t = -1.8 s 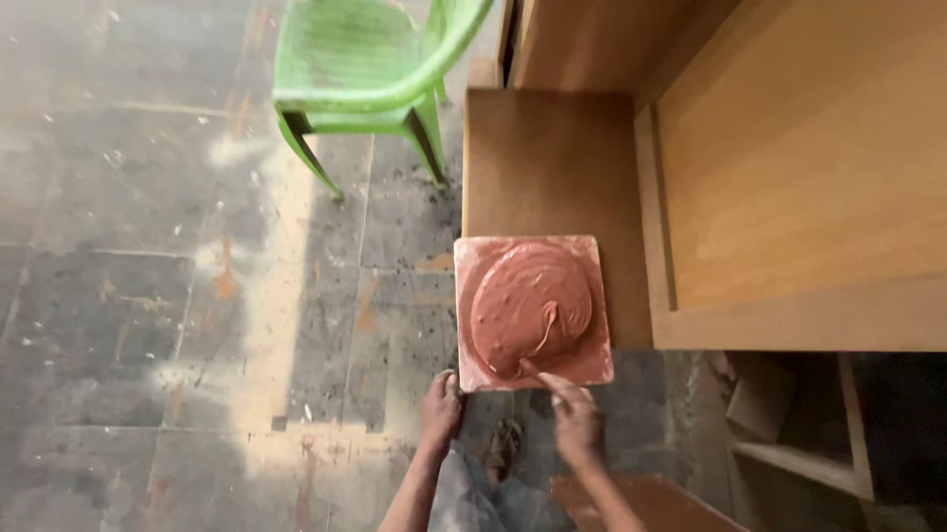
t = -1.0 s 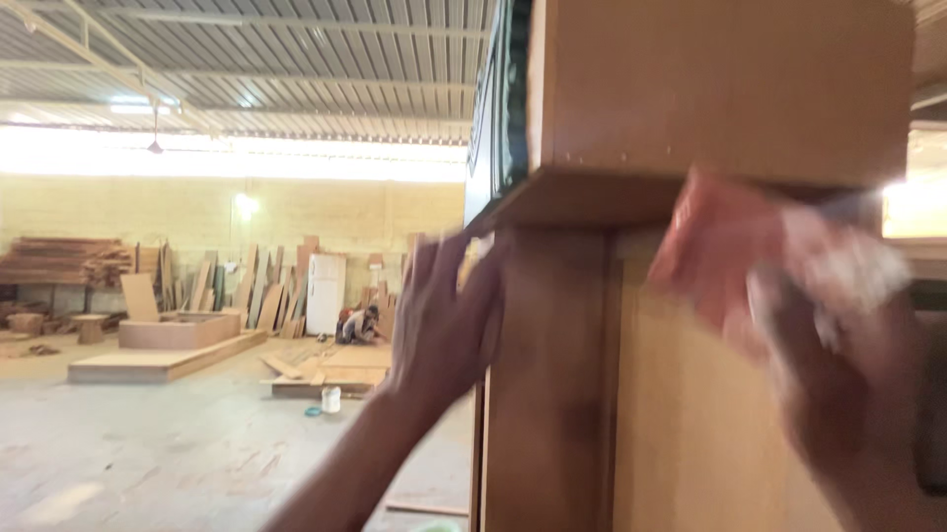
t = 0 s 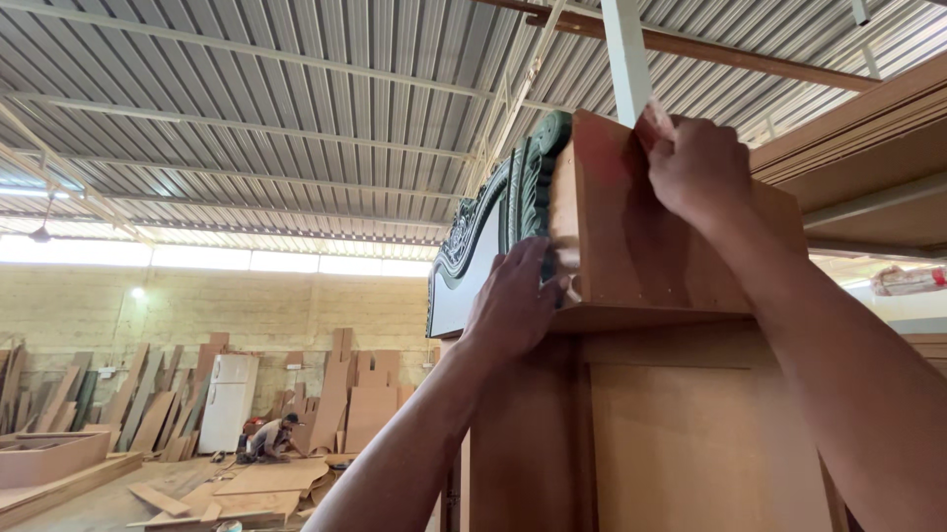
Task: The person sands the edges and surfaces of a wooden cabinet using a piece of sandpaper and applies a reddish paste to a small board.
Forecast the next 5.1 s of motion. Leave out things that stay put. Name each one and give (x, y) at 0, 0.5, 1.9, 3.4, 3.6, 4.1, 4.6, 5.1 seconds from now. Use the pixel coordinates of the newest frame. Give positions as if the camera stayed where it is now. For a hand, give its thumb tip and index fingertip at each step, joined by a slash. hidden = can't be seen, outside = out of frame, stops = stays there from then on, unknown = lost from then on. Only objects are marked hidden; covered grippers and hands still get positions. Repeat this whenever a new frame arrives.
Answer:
flat putty scraper stained with reddish paste: (654, 126) (646, 98) (587, 132) (727, 290) (736, 280) (741, 295) (762, 306) (764, 312)
left hand: (559, 279)/(541, 239) (558, 291)/(548, 248) (553, 295)/(540, 250) (560, 300)/(553, 231) (567, 305)/(591, 236) (559, 283)/(599, 253) (575, 302)/(607, 236) (555, 285)/(599, 248)
right hand: (661, 138)/(664, 138) (646, 137)/(639, 137) (604, 172)/(606, 185) (728, 303)/(722, 296) (742, 298)/(730, 273) (748, 313)/(730, 277) (765, 318)/(744, 280) (768, 327)/(750, 286)

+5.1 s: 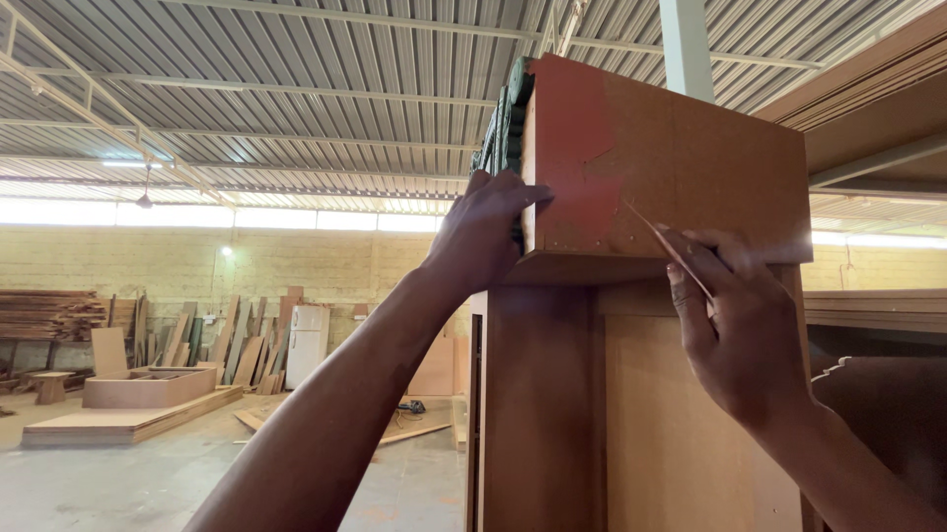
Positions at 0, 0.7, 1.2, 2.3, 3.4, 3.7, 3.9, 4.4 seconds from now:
flat putty scraper stained with reddish paste: (675, 256) (929, 267) outside (823, 241) outside outside (840, 245) (635, 172)
left hand: (506, 234)/(545, 198) (709, 446)/(774, 408) outside/(823, 523) (570, 178)/(581, 151) (809, 516)/(858, 507) (828, 518)/(858, 500) (765, 499)/(763, 479) (499, 270)/(521, 241)
right hand: (676, 270)/(665, 231) (921, 287)/(918, 274) outside (813, 260)/(819, 239) outside outside (854, 269)/(831, 238) (636, 192)/(639, 159)

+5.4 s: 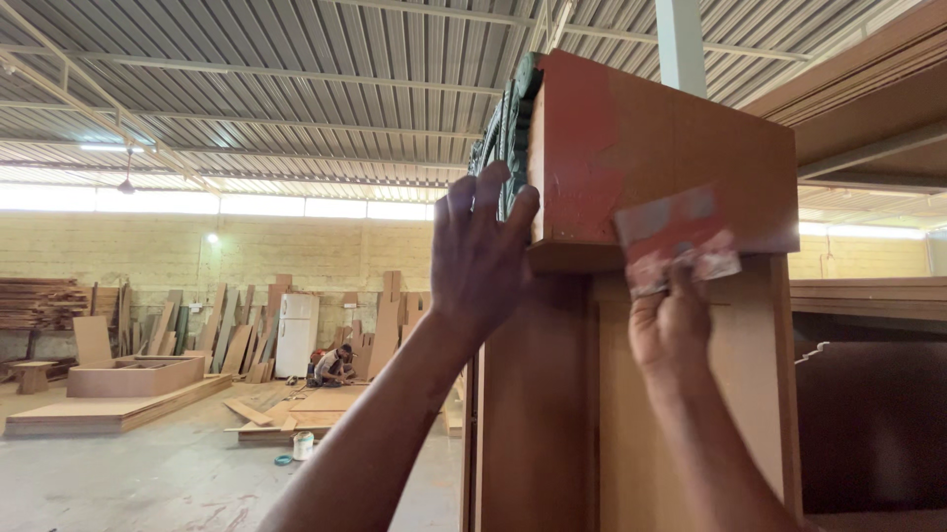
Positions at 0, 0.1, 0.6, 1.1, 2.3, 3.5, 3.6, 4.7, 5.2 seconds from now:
flat putty scraper stained with reddish paste: (676, 239) (631, 272) (706, 218) (545, 212) (598, 176) (623, 25) (635, 74) (857, 149) (874, 145)
left hand: (517, 236)/(528, 191) (515, 243)/(528, 200) (501, 244)/(511, 199) (495, 233)/(506, 193) (514, 236)/(479, 176) (525, 184)/(498, 142) (531, 178)/(500, 138) (699, 205)/(723, 270) (646, 185)/(735, 265)
right hand: (672, 260)/(685, 243) (631, 284)/(639, 273) (700, 233)/(703, 197) (552, 231)/(538, 198) (599, 197)/(593, 180) (633, 46)/(637, 44) (644, 80)/(644, 91) (878, 159)/(888, 116) (891, 159)/(889, 121)

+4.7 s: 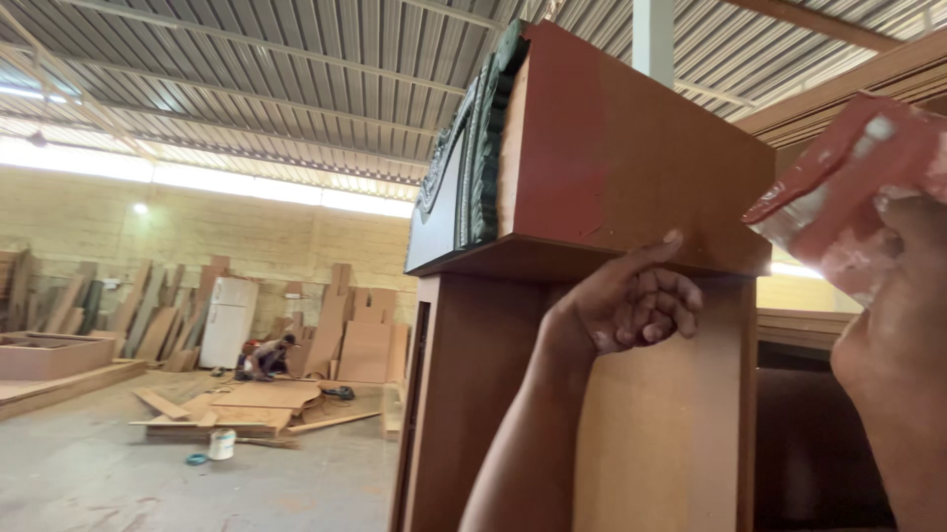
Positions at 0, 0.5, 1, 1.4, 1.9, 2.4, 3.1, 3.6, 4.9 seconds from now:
flat putty scraper stained with reddish paste: (846, 192) (866, 190) (855, 231) (848, 228) (851, 253) (613, 268) (619, 206) (748, 232) (526, 228)
left hand: (673, 233)/(690, 303) (618, 205)/(703, 298) (607, 291)/(643, 382) (683, 239)/(719, 350) (617, 277)/(645, 369) (522, 361)/(521, 444) (435, 256)/(445, 335) (448, 223)/(445, 195) (478, 196)/(464, 178)
right hand: (869, 206)/(879, 162) (885, 207)/(883, 168) (870, 251)/(878, 205) (861, 252)/(870, 209) (867, 271)/(862, 249) (619, 297)/(608, 249) (622, 239)/(613, 213) (751, 253)/(744, 222) (553, 243)/(513, 209)

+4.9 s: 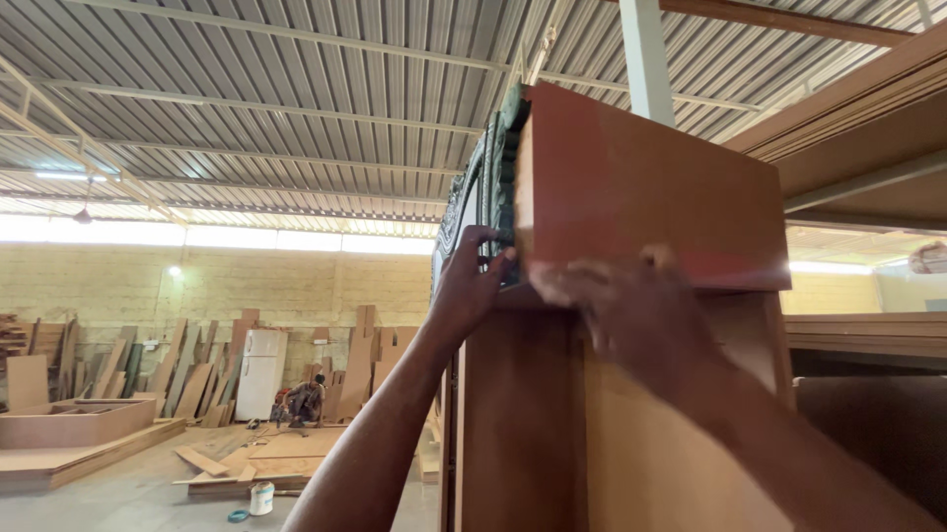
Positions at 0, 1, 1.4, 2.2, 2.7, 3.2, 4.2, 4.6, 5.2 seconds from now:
flat putty scraper stained with reddish paste: (555, 282) (642, 202) (522, 316) (633, 328) (676, 266) (778, 271) (840, 271) (579, 306) (687, 268)
right hand: (580, 294)/(543, 267) (640, 212)/(632, 198) (543, 329)/(524, 297) (662, 378)/(631, 327) (688, 291)/(676, 266) (798, 282)/(777, 253) (849, 280)/(830, 246) (596, 342)/(579, 300) (691, 286)/(677, 255)

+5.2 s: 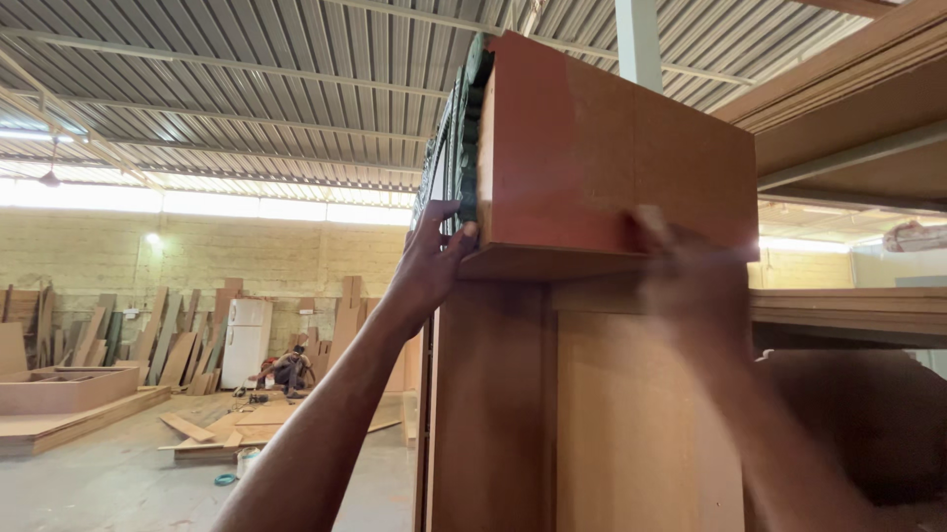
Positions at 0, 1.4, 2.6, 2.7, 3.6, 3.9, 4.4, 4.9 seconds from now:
flat putty scraper stained with reddish paste: (653, 226) (792, 367) (752, 404) (772, 392) (772, 478) (856, 421) (797, 403) (856, 419)
left hand: (470, 227)/(457, 206) (695, 407)/(677, 384) (690, 391)/(670, 376) (691, 397)/(671, 382) (717, 453)/(689, 418) (720, 457)/(690, 417) (720, 462)/(703, 433) (718, 462)/(703, 435)
right hand: (656, 244)/(643, 212) (790, 376)/(780, 346) (773, 401)/(744, 387) (799, 405)/(773, 377) (786, 471)/(771, 465) (859, 437)/(860, 419) (809, 408)/(769, 392) (842, 431)/(825, 396)

